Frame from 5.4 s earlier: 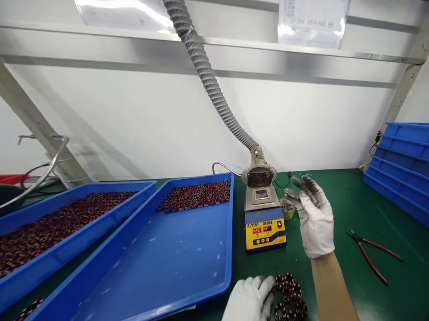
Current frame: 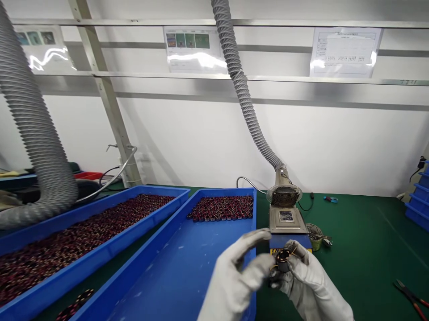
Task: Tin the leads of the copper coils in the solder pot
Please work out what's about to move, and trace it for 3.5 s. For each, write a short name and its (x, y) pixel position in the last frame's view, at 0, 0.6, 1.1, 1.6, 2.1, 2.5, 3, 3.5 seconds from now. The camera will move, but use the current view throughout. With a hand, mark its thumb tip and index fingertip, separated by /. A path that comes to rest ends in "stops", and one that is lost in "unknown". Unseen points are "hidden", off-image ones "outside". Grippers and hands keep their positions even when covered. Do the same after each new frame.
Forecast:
copper-wound ring coil: (283, 259) (285, 260) (287, 261) (287, 263) (291, 262) (291, 253) (289, 265) (282, 267)
left hand: (270, 251)/(273, 244) (286, 271)/(290, 247) (274, 268)/(279, 256) (270, 264)/(274, 252) (263, 259)/(265, 248) (257, 252)/(259, 251) (261, 244)/(259, 235) (268, 254)/(267, 236)
right hand: (287, 257)/(283, 249) (294, 258)/(286, 248) (292, 251)/(288, 246) (290, 263)/(285, 249) (293, 264)/(286, 250) (285, 263)/(294, 252) (288, 272)/(290, 280) (287, 276)/(285, 283)

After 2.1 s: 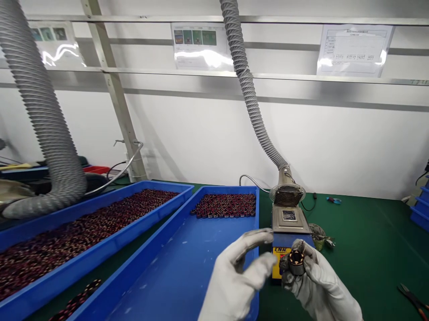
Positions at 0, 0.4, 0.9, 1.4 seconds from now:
copper-wound ring coil: (296, 261) (296, 252) (294, 264) (288, 265)
left hand: (270, 257)/(271, 246) (264, 250)/(267, 249) (268, 242)/(266, 233) (275, 252)/(274, 234)
right hand: (298, 263)/(291, 249) (290, 262)/(299, 251) (293, 271)/(296, 278) (293, 275)/(291, 281)

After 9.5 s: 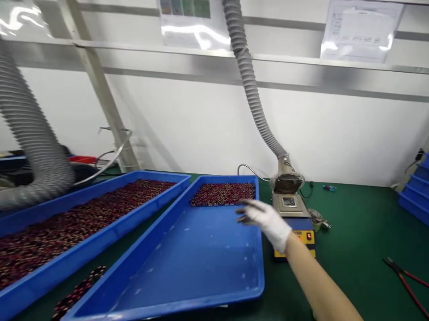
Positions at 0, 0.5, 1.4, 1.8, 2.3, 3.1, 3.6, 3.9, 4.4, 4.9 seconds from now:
copper-wound ring coil: hidden hidden (328, 232) (319, 236) (325, 238) (315, 233) (314, 231) (309, 234) (305, 231) (307, 231)
right hand: (245, 213)/(239, 207) outside (334, 233)/(325, 226) (329, 238)/(318, 228) (345, 230)/(341, 227) (331, 230)/(326, 220) (311, 230)/(305, 218) (313, 229)/(309, 219) (313, 227)/(305, 222) (315, 229)/(304, 223)

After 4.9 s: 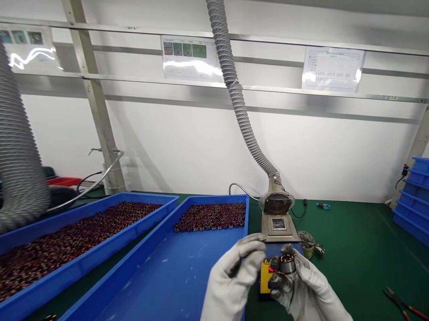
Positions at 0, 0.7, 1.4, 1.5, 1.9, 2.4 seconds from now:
left hand: (265, 260)/(269, 251) (267, 265)/(271, 253) (268, 264)/(269, 245) (281, 281)/(283, 246) (285, 272)/(288, 269) (272, 270)/(279, 268)
right hand: (293, 262)/(284, 254) (288, 269)/(283, 258) (301, 262)/(289, 249) (300, 262)/(289, 251) (288, 258)/(283, 255) (288, 259)/(283, 258)

